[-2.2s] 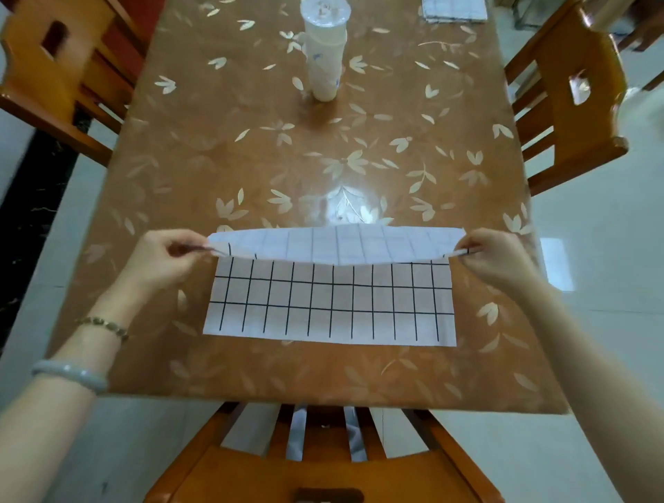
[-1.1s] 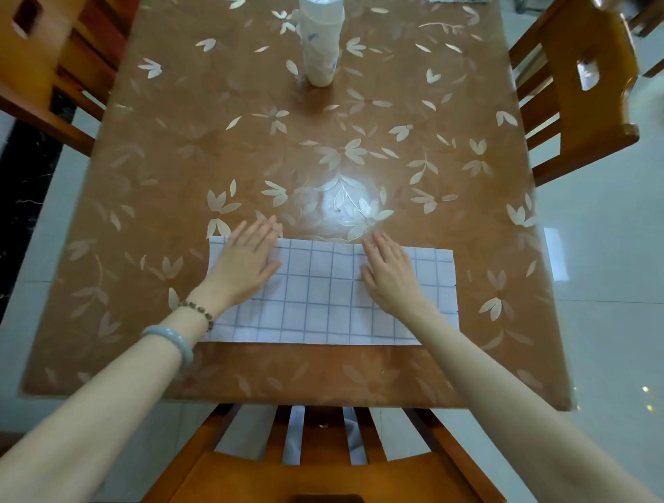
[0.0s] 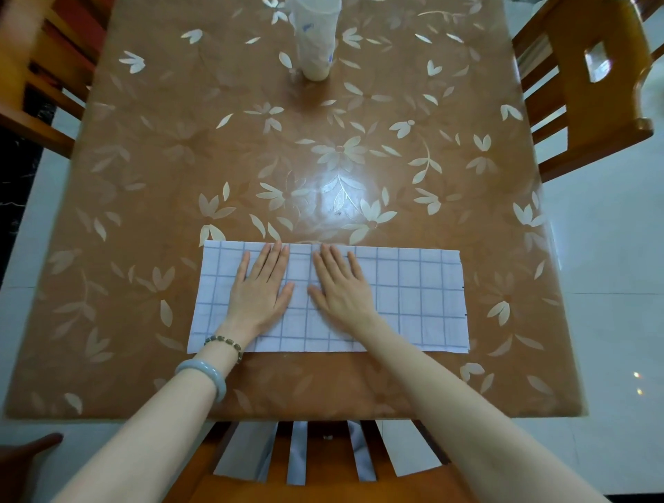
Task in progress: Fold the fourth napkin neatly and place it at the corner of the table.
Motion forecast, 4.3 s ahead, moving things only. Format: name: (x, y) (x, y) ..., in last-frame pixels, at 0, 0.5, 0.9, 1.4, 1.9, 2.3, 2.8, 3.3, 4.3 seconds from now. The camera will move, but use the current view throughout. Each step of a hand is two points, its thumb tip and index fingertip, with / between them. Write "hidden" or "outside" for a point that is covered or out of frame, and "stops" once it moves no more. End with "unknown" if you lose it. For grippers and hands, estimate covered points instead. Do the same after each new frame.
white checked napkin: (330, 297) (331, 296) (330, 295) (333, 296) (333, 296) (302, 294) (291, 297) (354, 298) (354, 298)
left hand: (291, 281)/(282, 247) (249, 278)/(226, 245) (297, 293)/(279, 261) (238, 291)/(191, 267) (225, 289)/(216, 294) (181, 282)/(175, 281) (229, 272)/(228, 262) (400, 291)/(397, 285) (334, 291)/(305, 254)
right hand: (314, 286)/(324, 259) (426, 268)/(443, 248) (336, 293)/(342, 269) (411, 280)/(419, 263) (337, 308)/(339, 271) (307, 307)/(309, 269) (291, 311)/(300, 257) (420, 280)/(411, 285) (357, 290)/(352, 264)

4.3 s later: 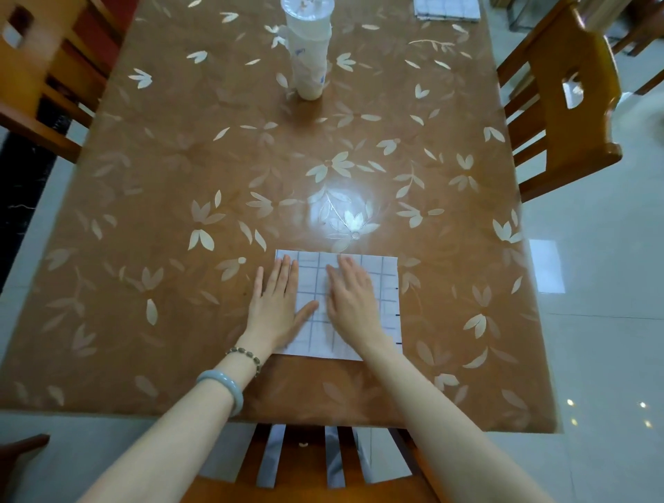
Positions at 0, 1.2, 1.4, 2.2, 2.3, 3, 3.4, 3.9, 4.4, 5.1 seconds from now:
white checked napkin: (334, 305) (335, 306) (334, 306) (334, 306) (334, 305) (335, 305) (341, 307) (358, 307) (364, 304) (368, 306)
left hand: (314, 297)/(289, 261) (299, 304)/(277, 271) (307, 291)/(280, 256) (292, 302)/(260, 267) (295, 308)/(265, 271) (283, 310)/(293, 281) (310, 333)/(305, 274) (346, 340)/(347, 272) (373, 342)/(379, 280) (409, 323)/(397, 279)
right hand: (337, 297)/(333, 272) (371, 286)/(383, 264) (370, 287)/(383, 263) (368, 287)/(380, 258) (365, 291)/(364, 260) (337, 317)/(334, 285) (324, 334)/(333, 269) (337, 305)/(341, 280) (398, 306)/(387, 284) (406, 305)/(388, 287)

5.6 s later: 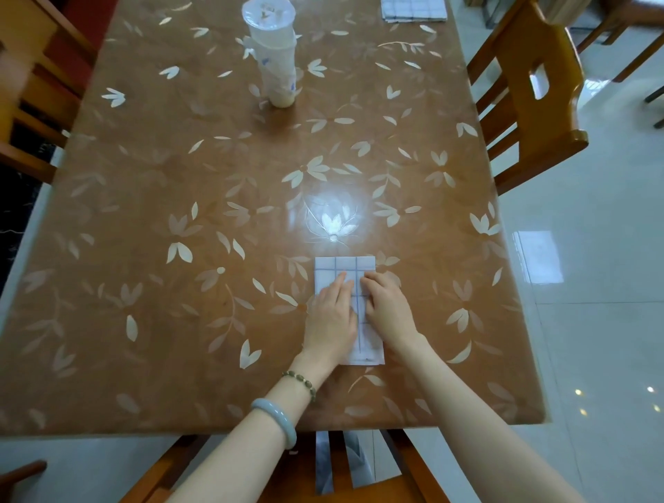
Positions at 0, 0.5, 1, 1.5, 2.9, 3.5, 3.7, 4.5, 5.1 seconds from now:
white checked napkin: (348, 309) (348, 309) (347, 311) (346, 309) (348, 309) (344, 314) (342, 317) (498, 390) outside
left hand: (349, 303)/(349, 278) (352, 303)/(333, 268) (341, 303)/(318, 267) (331, 303)/(314, 270) (344, 280)/(334, 241) (339, 275)/(330, 271) (329, 281)/(316, 280) (445, 367)/(446, 365) outside
right hand: (373, 298)/(365, 293) (370, 296)/(363, 286) (358, 282)/(373, 262) (354, 331)/(375, 303) (357, 333)/(379, 302) (355, 335)/(369, 298) (360, 322)/(380, 285) (554, 419)/(554, 412) outside

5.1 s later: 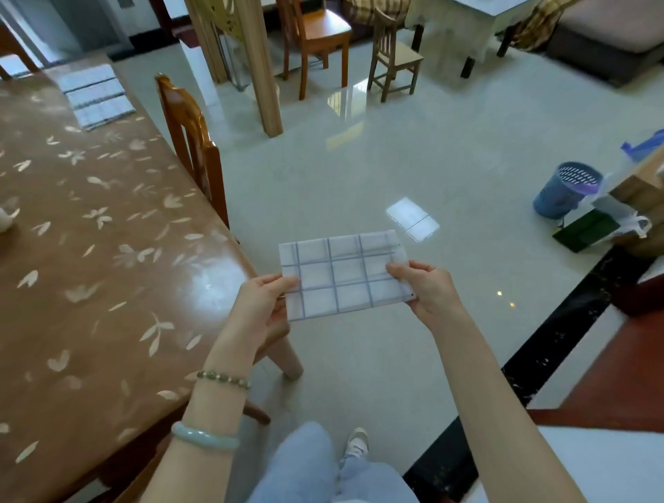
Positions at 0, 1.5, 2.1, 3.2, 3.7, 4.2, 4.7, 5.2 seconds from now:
white checked napkin: (345, 274) (270, 51) (194, 15) (85, 26) (73, 54) (77, 59) (72, 53) (76, 57)
left hand: (299, 280)/(300, 278) (247, 58)/(246, 57) (172, 19)/(175, 19) (69, 38)/(71, 36) (50, 60)/(47, 61) (56, 70)/(47, 72) (87, 57)/(77, 71) (92, 56)/(84, 77)
right hand: (386, 269)/(389, 267) (289, 46)/(288, 49) (214, 15)/(213, 17) (105, 21)/(105, 23) (98, 54)/(98, 49) (100, 57)/(102, 47) (77, 40)/(70, 43) (79, 46)/(74, 59)

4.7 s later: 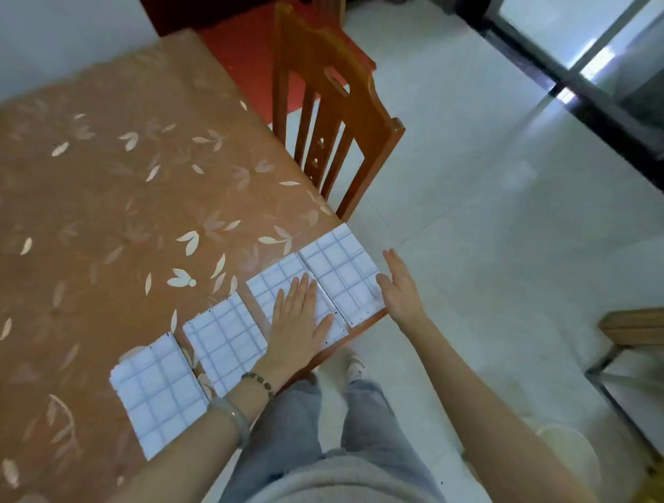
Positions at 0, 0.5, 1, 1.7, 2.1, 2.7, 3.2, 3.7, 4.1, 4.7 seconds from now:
white checked napkin: (159, 392) (159, 392) (159, 392) (159, 392) (159, 392) (164, 405) (165, 404) (165, 404) (171, 399) (176, 396)
white checked napkin: (226, 342) (226, 342) (226, 342) (226, 342) (226, 342) (233, 353) (234, 352) (233, 352) (235, 351) (239, 349)
left hand: (328, 311)/(310, 286) (357, 302)/(324, 283) (337, 313)/(307, 295) (313, 339)/(282, 319) (241, 378)/(205, 372) (239, 383)/(201, 372) (236, 379)/(206, 364) (244, 375)/(214, 362) (249, 372)/(218, 360) (257, 368)/(222, 357)
right hand: (381, 275)/(385, 252) (371, 278)/(359, 259) (351, 290)/(348, 266) (317, 342)/(313, 310) (335, 339)/(335, 318) (332, 346)/(329, 319) (328, 328)/(326, 294) (326, 328)/(324, 295) (324, 330)/(321, 297) (321, 335)/(319, 297)

